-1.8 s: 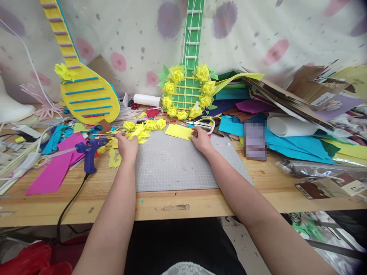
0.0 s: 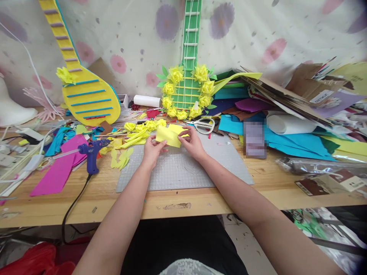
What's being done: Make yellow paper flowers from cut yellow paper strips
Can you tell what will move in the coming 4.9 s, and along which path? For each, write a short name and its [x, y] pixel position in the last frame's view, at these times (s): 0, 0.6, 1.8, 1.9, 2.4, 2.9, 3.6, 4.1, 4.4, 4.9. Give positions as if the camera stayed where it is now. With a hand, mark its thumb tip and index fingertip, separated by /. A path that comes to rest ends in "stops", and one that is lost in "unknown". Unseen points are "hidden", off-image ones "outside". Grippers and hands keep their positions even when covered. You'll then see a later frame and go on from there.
yellow paper sheet: [169, 137] [176, 136] [177, 139] [176, 139] [169, 141] [164, 138] [150, 132] [140, 131] stops
white-handled scissors: [204, 125] [204, 125] [204, 125] [204, 125] [204, 125] [203, 125] [203, 125] [179, 132] [175, 146] [173, 145]
left hand: [168, 140]/[159, 137] [164, 136]/[161, 136] [171, 145]/[164, 135] [171, 143]/[164, 135] [166, 138]/[161, 135] [165, 139]/[162, 135] [150, 135]/[147, 128] [139, 133]/[136, 128] stops
right hand: [179, 138]/[183, 130] [180, 140]/[184, 123] [185, 135]/[191, 127] [184, 137]/[187, 129] [175, 141]/[179, 132] [187, 125]/[187, 121] [203, 126]/[205, 125] [183, 125]/[176, 142] [182, 136]/[175, 155] [180, 135]/[172, 156]

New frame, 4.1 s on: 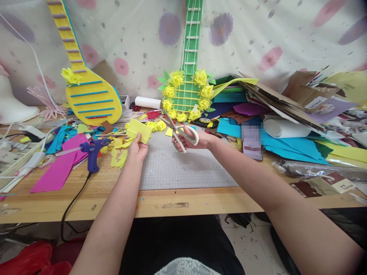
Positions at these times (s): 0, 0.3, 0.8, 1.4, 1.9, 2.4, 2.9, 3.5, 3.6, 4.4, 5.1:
yellow paper sheet: [140, 131] [140, 131] [141, 131] [142, 131] [148, 133] [149, 133] [150, 133] [156, 134] stops
white-handled scissors: [179, 132] [175, 145] [173, 144] [175, 143] [171, 140] [173, 141] [178, 143] [172, 139] stops
left hand: [140, 134]/[136, 128] [140, 133]/[138, 129] [140, 134]/[137, 128] [141, 134]/[138, 128] [148, 135]/[145, 130] [149, 136]/[146, 131] [150, 136]/[147, 130] [156, 137]/[154, 131] stops
right hand: [182, 126]/[175, 142] [181, 136]/[174, 155] [180, 135]/[171, 156] [185, 136]/[173, 155] [177, 129]/[165, 150] [176, 132]/[172, 150] [184, 130]/[176, 154] [177, 129]/[168, 148] [176, 129]/[168, 147] [178, 128]/[168, 148] [174, 128]/[167, 145]

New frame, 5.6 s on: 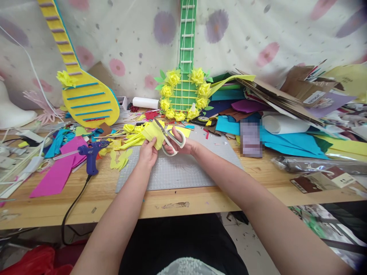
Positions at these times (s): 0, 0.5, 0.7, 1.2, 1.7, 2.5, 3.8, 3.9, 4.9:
yellow paper sheet: [154, 134] [155, 135] [157, 136] [159, 135] [156, 137] [165, 133] [173, 145] stops
white-handled scissors: [169, 136] [179, 127] [203, 124] [212, 124] [207, 123] [210, 123] stops
yellow paper square: hidden hidden hidden hidden hidden [198, 119] [177, 131] stops
left hand: [155, 137]/[153, 132] [155, 138]/[153, 132] [157, 137]/[154, 134] [160, 137]/[157, 137] [155, 137]/[155, 140] [164, 128]/[162, 128] [165, 150]/[165, 150] [165, 150]/[165, 149] [166, 146]/[162, 139]
right hand: [171, 126]/[164, 144] [179, 120]/[175, 133] [196, 122]/[201, 126] [212, 121]/[219, 121] [209, 120]/[216, 115] [203, 123]/[204, 123] [180, 151]/[178, 145] [181, 148]/[180, 141] [180, 142]/[184, 138]

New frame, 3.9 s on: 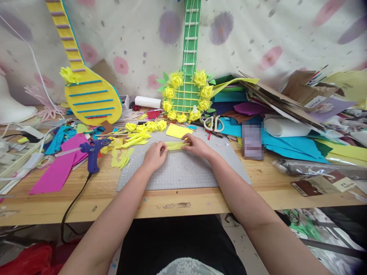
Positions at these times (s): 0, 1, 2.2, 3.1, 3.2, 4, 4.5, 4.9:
left hand: [167, 149]/[167, 149] [167, 146]/[164, 139] [168, 145]/[168, 144] [176, 147]/[169, 145] [176, 147]/[169, 145] [162, 148]/[163, 139] [165, 145]/[163, 134] [175, 152]/[173, 138]
right hand: [183, 148]/[182, 141] [182, 142]/[185, 138] [185, 142]/[184, 142] [191, 147]/[189, 142] [192, 145]/[189, 140] [180, 146]/[177, 142] [181, 146]/[175, 147] [182, 143]/[177, 143]

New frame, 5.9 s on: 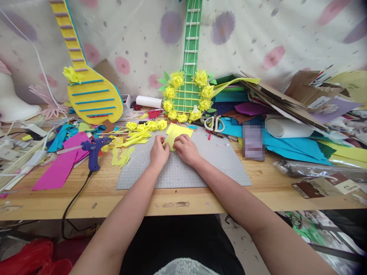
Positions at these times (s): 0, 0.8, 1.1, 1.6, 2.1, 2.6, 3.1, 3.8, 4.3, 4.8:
left hand: [166, 144]/[164, 138] [168, 146]/[169, 146] [167, 147]/[168, 147] [167, 147]/[168, 147] [170, 146]/[168, 147] [172, 145]/[171, 145] [173, 147]/[172, 145] [160, 147]/[166, 140] [165, 148]/[169, 146] [172, 146]/[173, 147]
right hand: [176, 147]/[172, 149] [174, 145]/[175, 146] [174, 144]/[176, 145] [174, 144]/[177, 145] [174, 144]/[177, 144] [175, 144]/[177, 142] [182, 145]/[178, 141] [182, 142]/[179, 138] [174, 150]/[169, 142] [178, 148]/[171, 139]

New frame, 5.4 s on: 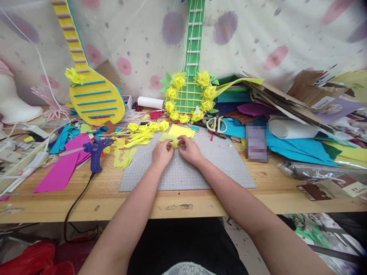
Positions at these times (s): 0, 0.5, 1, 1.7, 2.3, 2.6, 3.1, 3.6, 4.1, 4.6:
yellow paper sheet: [174, 142] [173, 141] [173, 142] [171, 141] [171, 140] [173, 143] [173, 137] [170, 131] [171, 133] [175, 132]
left hand: [172, 147]/[173, 141] [172, 146]/[170, 139] [171, 147]/[170, 139] [169, 147]/[172, 145] [168, 147]/[169, 141] [166, 147]/[172, 140] [166, 139]/[157, 131] [174, 143]/[166, 131] [175, 143]/[168, 134] [177, 143]/[170, 136]
right hand: [181, 147]/[177, 139] [178, 144]/[178, 139] [179, 145]/[178, 141] [180, 145]/[176, 144] [183, 143]/[177, 138] [181, 144]/[170, 138] [184, 141]/[178, 135] [177, 141]/[181, 132] [177, 142]/[181, 135] [178, 140]/[182, 135]

